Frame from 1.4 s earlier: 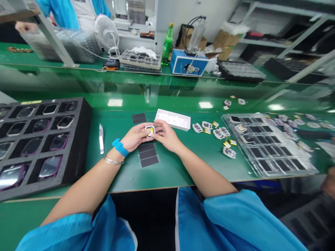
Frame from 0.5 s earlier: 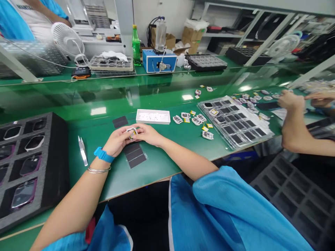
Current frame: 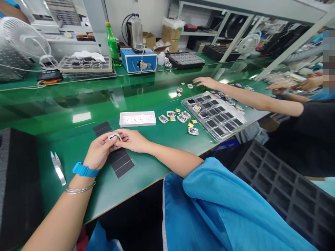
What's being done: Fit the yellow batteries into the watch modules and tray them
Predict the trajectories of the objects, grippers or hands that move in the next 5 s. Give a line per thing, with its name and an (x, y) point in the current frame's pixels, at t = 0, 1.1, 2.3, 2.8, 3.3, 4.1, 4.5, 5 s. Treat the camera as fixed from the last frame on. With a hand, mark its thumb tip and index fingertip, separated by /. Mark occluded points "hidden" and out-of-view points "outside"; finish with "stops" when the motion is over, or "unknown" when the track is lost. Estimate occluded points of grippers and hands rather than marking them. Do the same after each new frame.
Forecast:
white watch module with yellow battery: (115, 138) (97, 132) hidden hidden hidden outside stops
purple watch module with yellow battery: (180, 90) (180, 90) (180, 90) (169, 93) (163, 93) (107, 147) (103, 141) (104, 143)
left hand: (120, 137)/(119, 134) (104, 134)/(94, 123) unknown
right hand: (114, 145)/(110, 134) (120, 139)/(116, 131) (126, 121)/(122, 116) (166, 84)/(171, 90) (160, 89)/(163, 91) (117, 143)/(118, 138) (117, 141)/(117, 143) (119, 143)/(118, 144)

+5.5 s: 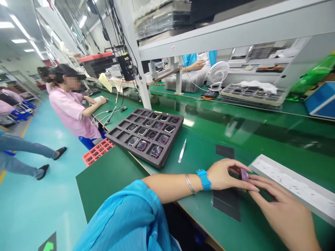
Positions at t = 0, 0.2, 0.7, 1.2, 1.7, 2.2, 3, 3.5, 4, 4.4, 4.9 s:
purple watch module with yellow battery: (244, 175) (246, 176) (243, 168) (261, 170) (264, 180) (264, 179) (269, 184) (261, 189) (229, 162) (227, 161) (226, 160)
left hand: (265, 198)/(252, 175) (265, 199)/(254, 175) (259, 183)/(251, 165) (249, 171)/(245, 156) (259, 187)/(248, 166) (256, 185)/(248, 167) (254, 182)/(251, 173) (257, 189)/(253, 183) (228, 157)/(224, 154) stops
right hand: (249, 186)/(247, 185) (249, 187)/(246, 185) (263, 184)/(261, 185) (305, 188)/(297, 183) (259, 182)/(256, 182) (253, 180)/(257, 180) (273, 186)/(262, 179) (257, 179)/(252, 177) (233, 177)/(230, 177) (222, 175)/(217, 174) (220, 173)/(219, 175)

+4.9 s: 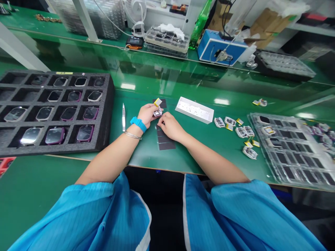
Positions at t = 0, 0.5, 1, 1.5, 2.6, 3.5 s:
purple watch module with yellow battery: (158, 112) (160, 114) (170, 124) (169, 123) (171, 121) (171, 118)
left hand: (159, 109)/(158, 107) (163, 110)/(162, 109) (174, 120)/(172, 119) (174, 120)/(172, 118) (176, 123)/(175, 117) (175, 118)/(174, 112)
right hand: (159, 124)/(158, 126) (177, 118)/(178, 121) (174, 123)/(179, 119) (173, 124)/(177, 122) (175, 116)/(175, 117) (171, 122)/(172, 110)

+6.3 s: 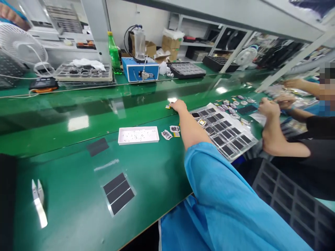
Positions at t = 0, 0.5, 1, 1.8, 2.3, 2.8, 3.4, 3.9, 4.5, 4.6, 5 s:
white watch module with yellow battery: (171, 104) (162, 99) (99, 165) (101, 172) (103, 170) (106, 169) (103, 170) (107, 172) (106, 174) (107, 178) (108, 182)
right hand: (170, 105)/(174, 105) (161, 104)/(162, 100) (105, 173)/(109, 154) (109, 171)/(108, 171) (112, 169)/(109, 173) (114, 167)/(111, 171) (123, 152)/(122, 152) (116, 165)/(115, 168) (114, 163)/(113, 164) (111, 168)/(110, 169) (109, 174)/(108, 175)

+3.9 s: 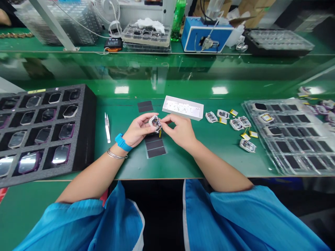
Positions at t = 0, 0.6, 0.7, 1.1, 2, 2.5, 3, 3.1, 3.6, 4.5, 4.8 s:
white watch module with yellow battery: (155, 123) (156, 124) (157, 127) (156, 131) (149, 118) (156, 126) (156, 130) (156, 130) (157, 131) stops
left hand: (158, 128)/(157, 115) (155, 125)/(157, 115) (157, 129)/(158, 117) (159, 132)/(158, 120) (149, 119)/(146, 111) (156, 127)/(155, 118) (156, 130)/(161, 119) (156, 130)/(161, 120) (155, 132)/(161, 122) (155, 133)/(161, 123) (157, 134)/(161, 123)
right hand: (162, 122)/(160, 125) (165, 118)/(162, 119) (162, 121)/(160, 122) (158, 124)/(157, 126) (154, 131)/(155, 121) (161, 121)/(161, 114) (160, 123)/(155, 116) (160, 123)/(155, 115) (160, 124)/(155, 116) (160, 125)/(154, 119) (160, 125)/(153, 119)

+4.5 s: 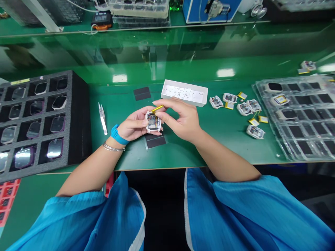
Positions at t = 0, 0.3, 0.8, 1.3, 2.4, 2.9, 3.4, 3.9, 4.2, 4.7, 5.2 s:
white watch module with yellow battery: (153, 122) (154, 122) (153, 119) (148, 117) (147, 117) (147, 117) (149, 118) stops
left hand: (151, 122)/(159, 110) (154, 123)/(159, 111) (158, 118)/(157, 113) (150, 114)/(151, 112) (150, 113)/(149, 111) (152, 113)/(147, 111) (154, 115)/(151, 113) stops
right hand: (156, 113)/(150, 106) (156, 113)/(149, 106) (158, 108)/(152, 100) (160, 124)/(158, 123) (159, 123)/(158, 125) (152, 111)/(160, 110) (154, 117)/(160, 109) (153, 119)/(160, 113) (154, 119)/(161, 114) (155, 120)/(159, 118) (155, 118)/(158, 107)

